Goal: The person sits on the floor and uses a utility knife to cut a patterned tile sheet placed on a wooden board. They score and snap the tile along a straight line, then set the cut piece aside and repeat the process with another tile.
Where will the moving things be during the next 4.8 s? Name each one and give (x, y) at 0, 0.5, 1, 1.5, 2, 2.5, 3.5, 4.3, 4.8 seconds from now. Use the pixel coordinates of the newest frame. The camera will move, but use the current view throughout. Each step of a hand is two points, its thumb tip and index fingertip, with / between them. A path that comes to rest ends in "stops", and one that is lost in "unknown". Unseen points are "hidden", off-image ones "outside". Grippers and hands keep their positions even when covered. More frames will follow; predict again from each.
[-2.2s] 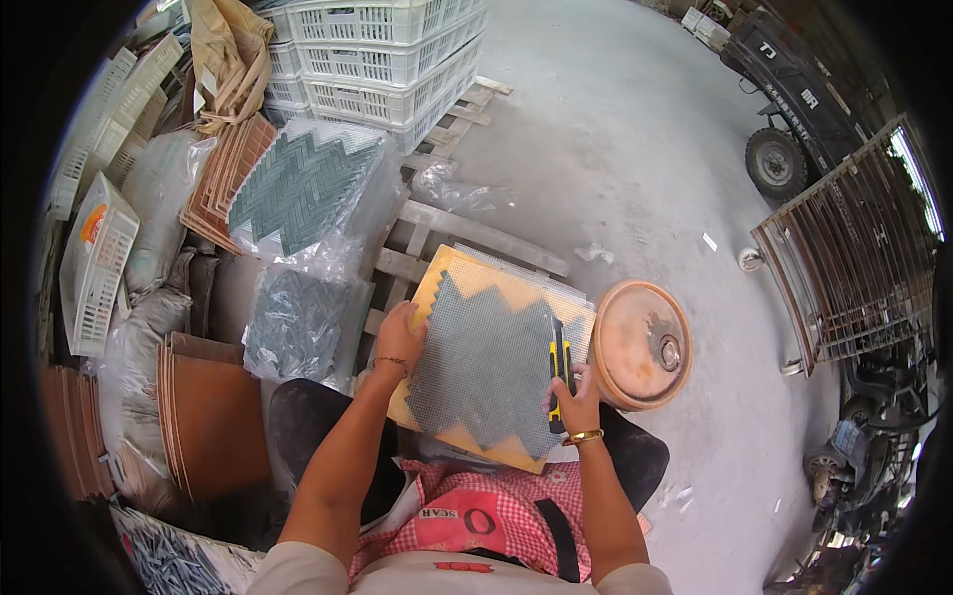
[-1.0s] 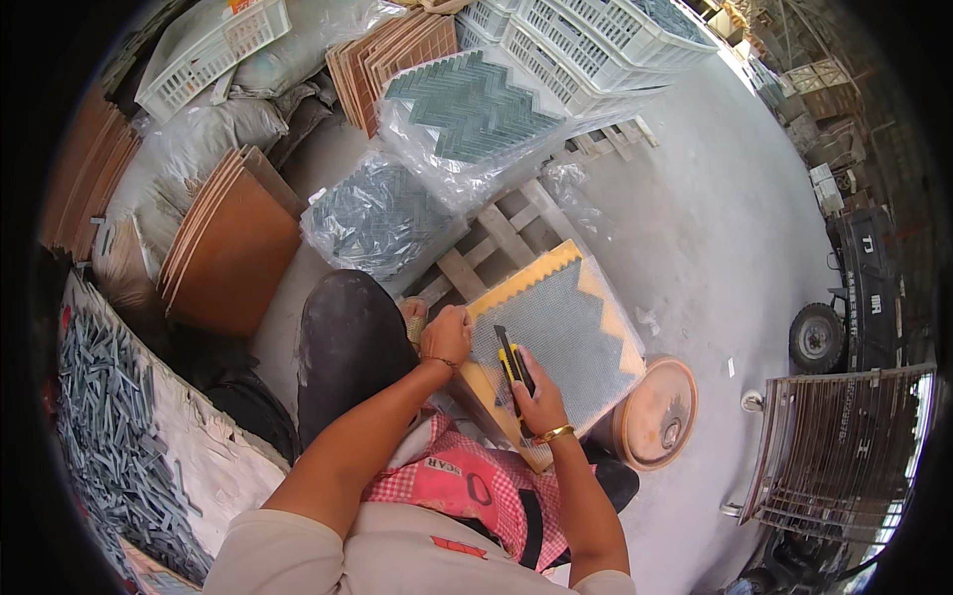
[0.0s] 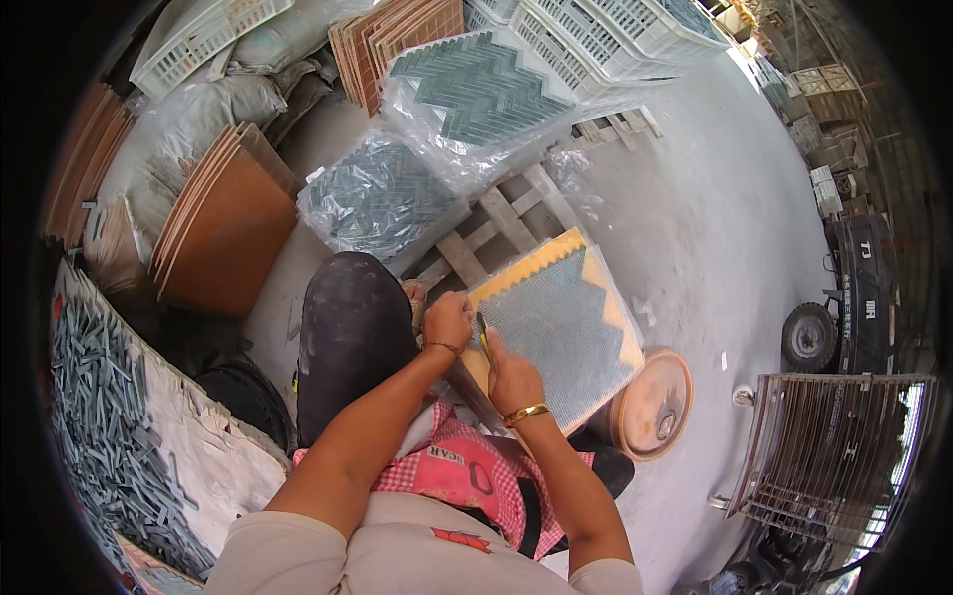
yellow and black utility knife: (485, 338) (479, 349) (491, 387) (554, 378) (623, 343) (642, 358) (620, 397) (639, 361) (618, 351)
left hand: (469, 312)/(465, 311) (469, 310)/(464, 310) (456, 308)/(451, 309) (440, 378)/(438, 373) (458, 365)/(454, 375) (452, 335)/(443, 340) (486, 311)/(474, 316) (486, 364)/(475, 366) (494, 372)/(476, 378)
right hand: (494, 364)/(491, 330) (488, 375)/(488, 341) (496, 407)/(501, 373) (546, 395)/(572, 368) (617, 359)/(632, 347) (630, 363)/(646, 356) (598, 409)/(617, 404) (626, 371)/(644, 365) (608, 366)/(624, 358)

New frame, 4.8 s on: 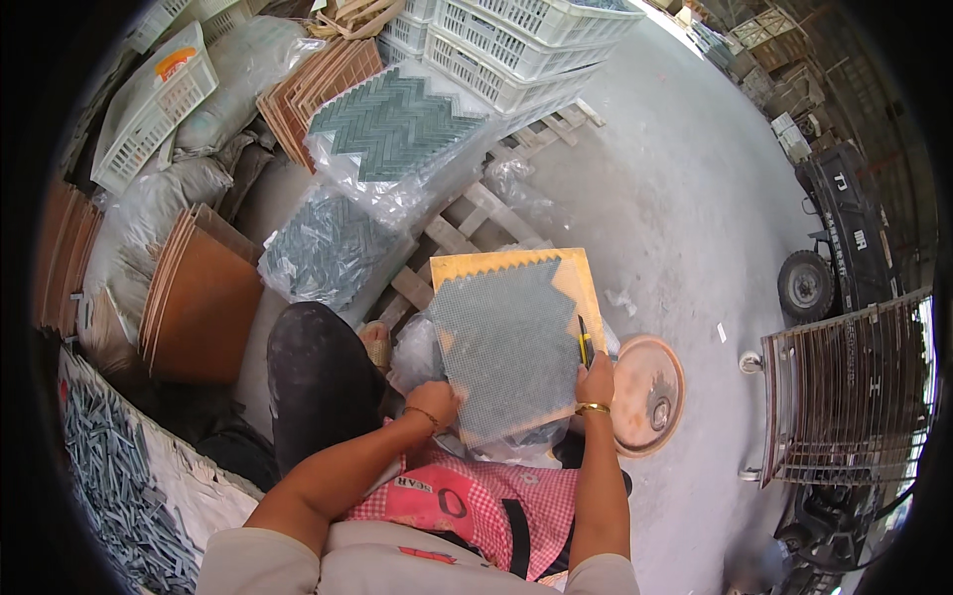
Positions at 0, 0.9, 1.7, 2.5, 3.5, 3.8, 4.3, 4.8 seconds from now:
yellow and black utility knife: (585, 348) (612, 372) (612, 319) (545, 323) (491, 283) (501, 296) (511, 306) (499, 315)
mesh-backed herringbone tile sheet: (506, 348) (518, 341) (532, 347) (525, 327) (517, 322) stops
left hand: (459, 395)/(444, 404) (452, 275)/(449, 250) (449, 394)/(442, 378) (463, 296)/(460, 298) (469, 283)/(467, 286) (470, 282)/(469, 285) (477, 288)/(471, 287) (474, 289)/(470, 285)
right hand: (579, 366)/(593, 354) (600, 388)/(619, 385) (604, 336)/(619, 321) (539, 339)/(549, 302) (513, 299)/(494, 275) (519, 311)/(503, 286) (517, 317)/(510, 289) (500, 325)/(504, 299)

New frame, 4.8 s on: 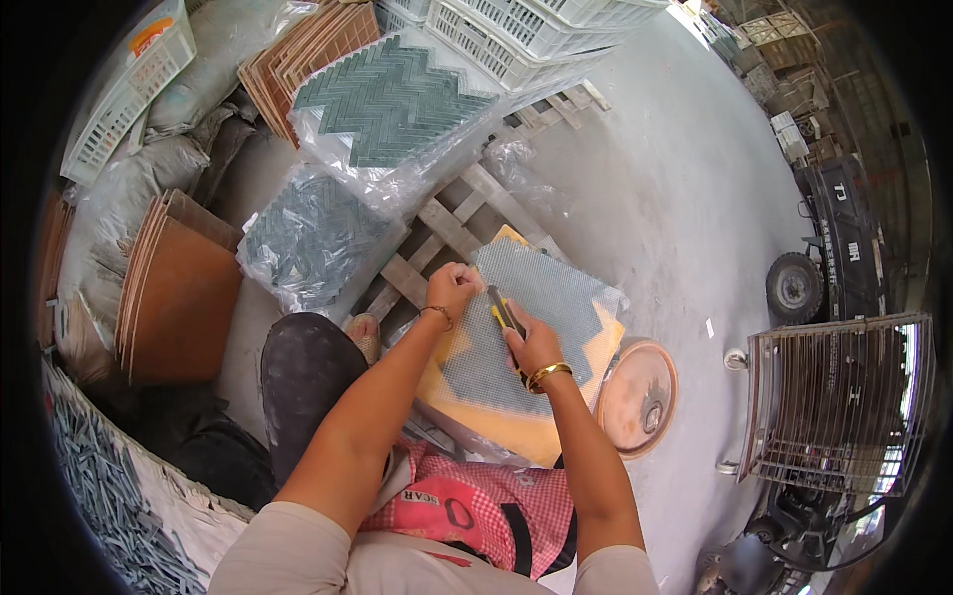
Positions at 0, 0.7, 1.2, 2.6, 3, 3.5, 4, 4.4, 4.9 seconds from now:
yellow and black utility knife: (506, 320) (481, 321) (472, 328) (479, 347) (493, 358) (478, 367) (455, 381) (454, 394) (522, 424)
left hand: (479, 287)/(474, 283) (478, 279)/(472, 277) (474, 276)/(471, 274) (448, 330)/(442, 331) (449, 328)/(444, 326) (447, 324)/(445, 325) (445, 323)/(443, 321) (440, 317)/(438, 315) (444, 424)/(442, 418)
right hand: (507, 331)/(511, 302) (477, 333)/(488, 306) (469, 342)/(479, 314) (499, 364)/(483, 335) (502, 371)/(493, 339) (480, 378)/(481, 345) (455, 389)/(461, 357) (448, 407)/(447, 373) (515, 434)/(527, 401)

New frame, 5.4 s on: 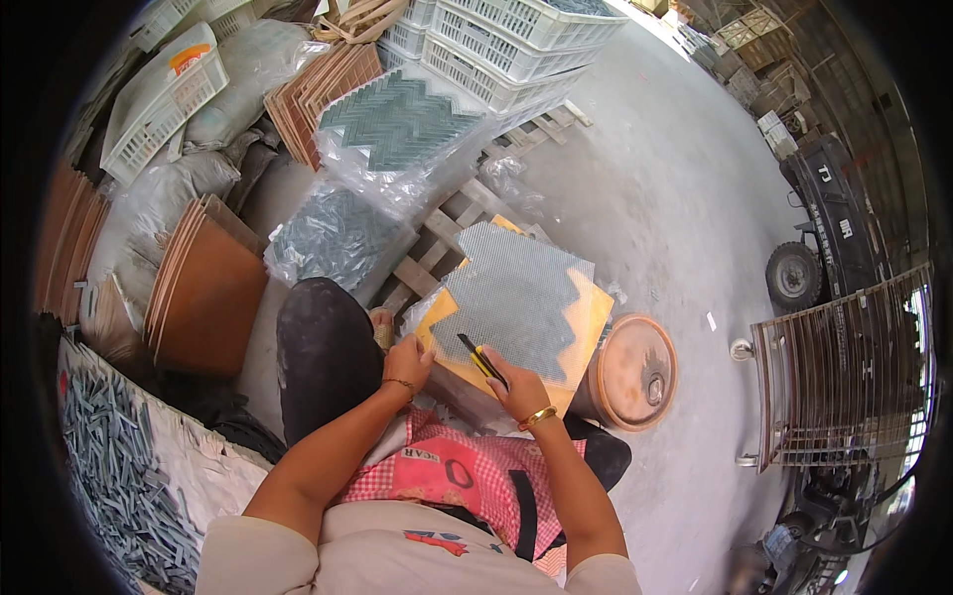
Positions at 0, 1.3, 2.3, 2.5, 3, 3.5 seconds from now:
yellow and black utility knife: (485, 364) (475, 382) (568, 284) (584, 341) (500, 288) (497, 282)
mesh-backed herringbone tile sheet: (509, 302) (508, 304) (505, 316) (522, 334) stops
left hand: (436, 354)/(426, 359) (428, 348)/(425, 351) (450, 340)/(442, 320) (454, 285)/(459, 266) (477, 275)/(471, 270) (478, 268)/(477, 271)
right hand: (490, 381)/(488, 345) (491, 391)/(481, 362) (559, 303)/(576, 294) (577, 357)/(594, 351) (506, 305)/(510, 273) (505, 296)/(497, 266)

